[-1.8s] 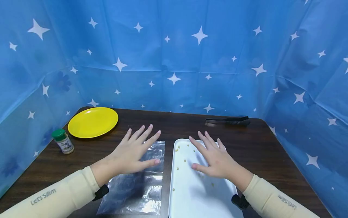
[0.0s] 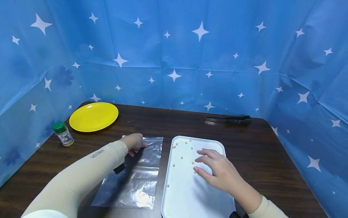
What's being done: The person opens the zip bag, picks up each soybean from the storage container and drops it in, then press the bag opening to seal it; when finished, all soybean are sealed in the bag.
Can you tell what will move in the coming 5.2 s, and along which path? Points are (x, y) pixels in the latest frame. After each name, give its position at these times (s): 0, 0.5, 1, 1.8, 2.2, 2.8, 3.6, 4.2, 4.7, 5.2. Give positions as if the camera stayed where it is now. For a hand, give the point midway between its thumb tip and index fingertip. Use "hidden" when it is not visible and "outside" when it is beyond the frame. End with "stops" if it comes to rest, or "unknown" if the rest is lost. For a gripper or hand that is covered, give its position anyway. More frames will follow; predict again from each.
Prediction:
clear plastic zip bag: (133, 172) (133, 168) (131, 166) (133, 168) (132, 168) (126, 174) (129, 178) stops
left hand: (142, 145) (141, 140) (146, 144) (147, 153) (146, 154) (146, 150) (150, 150) (150, 151) (150, 151) (147, 149)
right hand: (190, 162) (185, 160) (165, 141) (149, 140) (149, 140) (145, 141) (147, 142) (144, 142) (144, 143) (147, 142)

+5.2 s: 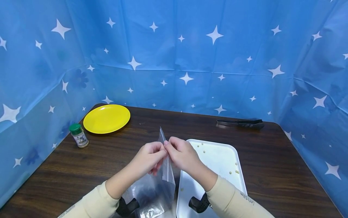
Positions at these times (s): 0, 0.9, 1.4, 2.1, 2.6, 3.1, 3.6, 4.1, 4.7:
clear plastic zip bag: (155, 181) (158, 183) (155, 181) (155, 178) (151, 176) (153, 177) (150, 172) (151, 172) (153, 166)
left hand: (163, 151) (163, 152) (160, 147) (159, 148) (157, 145) (160, 148) (156, 145) stops
right hand: (163, 144) (163, 147) (162, 146) (161, 149) (156, 148) (162, 147) (158, 143) (156, 143) (160, 144)

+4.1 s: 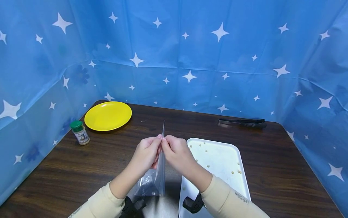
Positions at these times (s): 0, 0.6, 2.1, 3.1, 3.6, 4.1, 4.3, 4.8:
clear plastic zip bag: (153, 171) (155, 165) (146, 170) (149, 172) (150, 172) (152, 173) stops
soybean: (184, 188) (184, 188) hidden hidden (188, 180) (182, 139) (175, 146) hidden
left hand: (158, 142) (159, 143) (149, 148) (155, 150) (157, 150) (160, 151) stops
right hand: (159, 142) (163, 143) (178, 144) (182, 182) (183, 175) (177, 138) (170, 145) (171, 144)

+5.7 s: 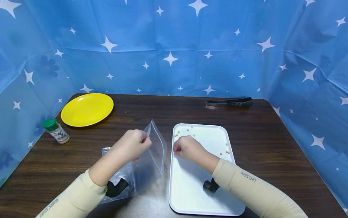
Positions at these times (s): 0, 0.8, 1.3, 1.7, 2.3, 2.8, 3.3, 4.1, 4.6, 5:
soybean: (176, 153) (176, 154) (177, 152) (176, 155) (170, 141) (149, 139) hidden hidden hidden hidden
soybean: (184, 147) (184, 147) (184, 147) (184, 147) (184, 147) (184, 147) (184, 147) (184, 145) (183, 146) (175, 132)
right hand: (172, 150) (173, 150) (174, 149) (174, 151) (167, 139) (149, 137) (158, 129) (179, 142) (179, 143) (172, 130)

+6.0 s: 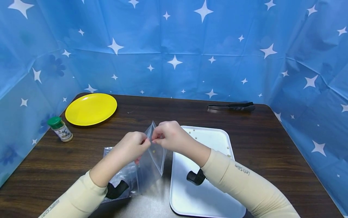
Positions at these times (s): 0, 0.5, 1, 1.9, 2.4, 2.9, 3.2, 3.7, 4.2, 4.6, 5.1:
soybean: hidden (215, 171) (215, 169) (215, 166) (176, 138) (157, 144) hidden hidden hidden hidden hidden
soybean: (205, 163) (205, 163) (205, 163) (205, 163) (205, 163) (205, 163) (205, 163) (205, 163) (205, 163) (204, 163) (195, 145)
left hand: (146, 144) (146, 143) (150, 144) (151, 144) (150, 144) (148, 143) (149, 144) stops
right hand: (151, 139) (184, 134) (209, 160) (206, 159) (174, 135) (156, 142) (158, 141) (188, 141) (201, 157) (199, 159) (191, 143)

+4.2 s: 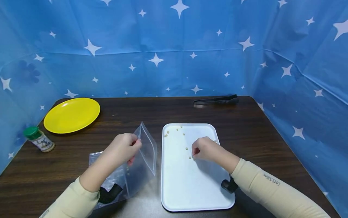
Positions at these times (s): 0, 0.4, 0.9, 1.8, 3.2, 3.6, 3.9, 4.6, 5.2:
soybean: (194, 159) (192, 159) (181, 142) (138, 142) hidden hidden hidden hidden hidden
soybean: (190, 157) (190, 157) (190, 157) hidden (188, 157) (187, 157) (165, 136) hidden hidden
right hand: (189, 154) (187, 156) (177, 140) (138, 139) (183, 154) (182, 152) (163, 135) (141, 132) (179, 139)

